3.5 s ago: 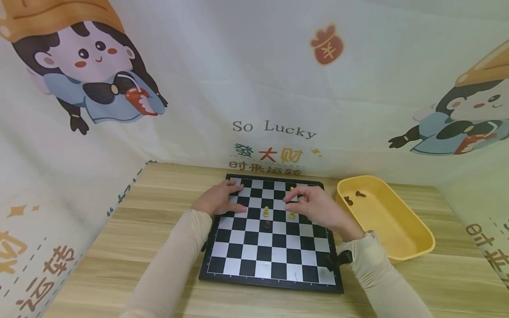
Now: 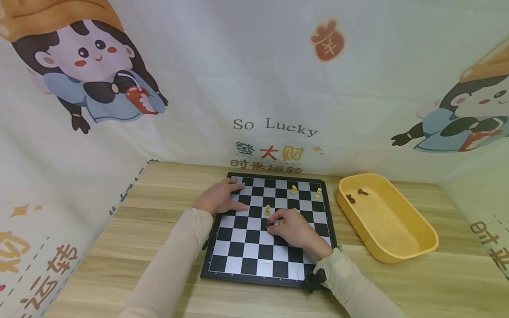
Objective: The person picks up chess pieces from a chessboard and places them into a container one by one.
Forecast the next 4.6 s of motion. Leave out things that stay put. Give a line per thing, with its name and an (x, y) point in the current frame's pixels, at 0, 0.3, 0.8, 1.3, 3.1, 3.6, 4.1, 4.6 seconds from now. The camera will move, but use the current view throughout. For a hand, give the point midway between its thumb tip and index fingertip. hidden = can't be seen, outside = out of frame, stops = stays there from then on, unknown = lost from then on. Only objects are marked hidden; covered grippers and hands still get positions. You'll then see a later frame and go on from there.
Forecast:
dark brown chess pawn: (270, 223) (277, 221) (292, 209) (318, 192) (363, 182) (361, 189) (359, 193) (359, 194)
right hand: (261, 222) (267, 220) (282, 207) (307, 192) (348, 182) (345, 191) (343, 193) (344, 195)

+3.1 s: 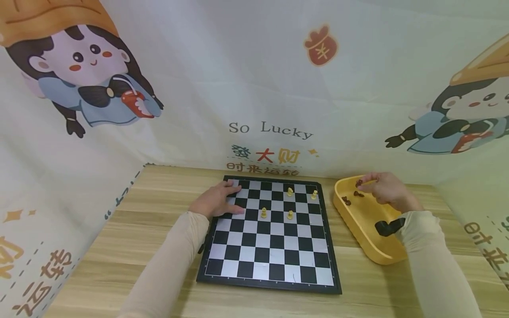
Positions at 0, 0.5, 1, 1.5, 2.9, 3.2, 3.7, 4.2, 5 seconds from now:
dark brown chess pawn: (359, 184) (356, 191) (355, 194) (354, 196) hidden hidden hidden (352, 198) (352, 198)
right hand: (344, 184) (341, 193) (339, 195) (340, 197) (319, 180) (308, 184) (294, 193) (283, 200) (279, 210)

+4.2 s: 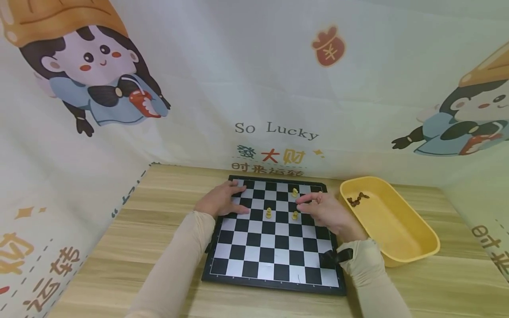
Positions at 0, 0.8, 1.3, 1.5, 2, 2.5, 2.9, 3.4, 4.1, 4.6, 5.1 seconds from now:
small cream chess pawn: (295, 215) (295, 215) (295, 213) (295, 214) (295, 213) (297, 213) (310, 201) (314, 197) (349, 184) (358, 184) (362, 186)
right hand: (288, 201) (283, 210) (284, 213) (284, 213) (284, 213) (285, 212) (298, 202) (302, 195) (333, 184) (341, 182) (344, 186)

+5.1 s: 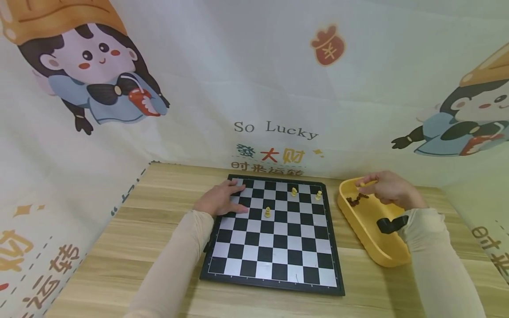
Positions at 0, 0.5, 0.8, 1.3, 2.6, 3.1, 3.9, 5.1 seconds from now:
small cream chess pawn: (362, 185) (365, 195) (364, 198) (364, 201) stops
right hand: (343, 186) (346, 194) (346, 196) (349, 199) (338, 182) (315, 181) (279, 188) (259, 205)

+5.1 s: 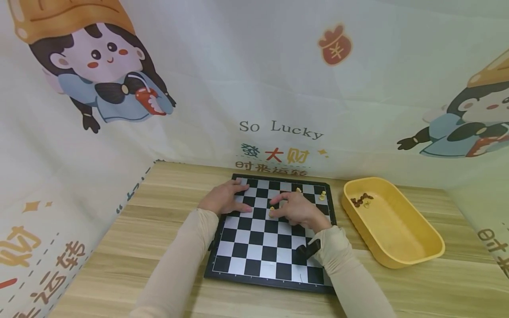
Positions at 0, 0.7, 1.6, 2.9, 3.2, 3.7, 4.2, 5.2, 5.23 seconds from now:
tall cream chess piece: (272, 210) (272, 212) (272, 210) (295, 205) (305, 198) (319, 200) (341, 193) (366, 190) (365, 190)
right hand: (263, 205) (263, 211) (262, 210) (286, 204) (294, 199) (308, 199) (327, 195) (350, 191) (350, 191)

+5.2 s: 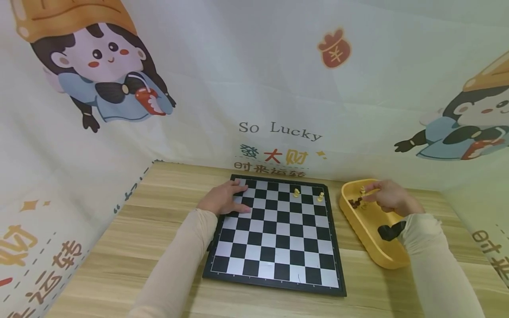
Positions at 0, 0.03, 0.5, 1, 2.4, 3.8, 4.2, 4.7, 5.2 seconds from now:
tall cream chess piece: (363, 192) (363, 191) (362, 199) stops
right hand: (348, 192) (348, 193) (348, 202) (348, 203) (335, 183) (308, 189) (308, 192) (308, 196) (309, 196)

